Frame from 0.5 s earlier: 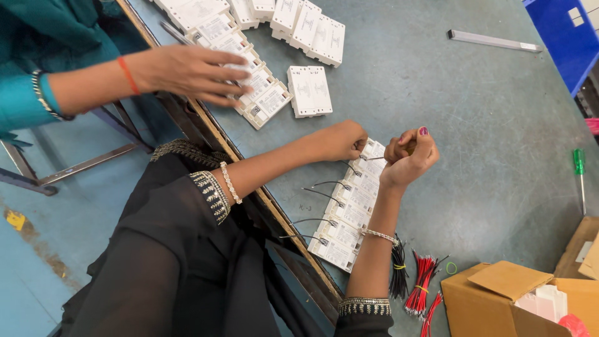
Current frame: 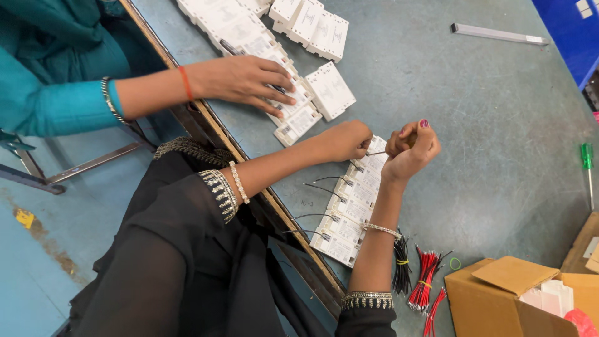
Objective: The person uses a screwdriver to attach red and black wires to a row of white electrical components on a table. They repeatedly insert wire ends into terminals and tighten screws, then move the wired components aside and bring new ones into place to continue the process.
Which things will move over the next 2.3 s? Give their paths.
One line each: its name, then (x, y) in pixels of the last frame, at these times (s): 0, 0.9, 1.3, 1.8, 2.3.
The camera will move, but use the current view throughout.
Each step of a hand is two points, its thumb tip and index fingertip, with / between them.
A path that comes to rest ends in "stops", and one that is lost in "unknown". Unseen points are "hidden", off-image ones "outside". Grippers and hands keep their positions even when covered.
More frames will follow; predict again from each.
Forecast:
yellow-handled screwdriver: (395, 148) (431, 255) (448, 270) (447, 274) (443, 266)
bundle of black wires: (402, 263) (413, 261) (424, 258) (427, 261) (429, 267)
left hand: (362, 151)/(360, 148) (390, 183)/(391, 175) (407, 236)/(397, 234) (414, 225)/(409, 234) (411, 148)/(411, 155)
right hand: (426, 124)/(408, 142) (413, 244)/(426, 245) (426, 252)/(427, 260) (426, 252)/(424, 251) (426, 251)/(435, 254)

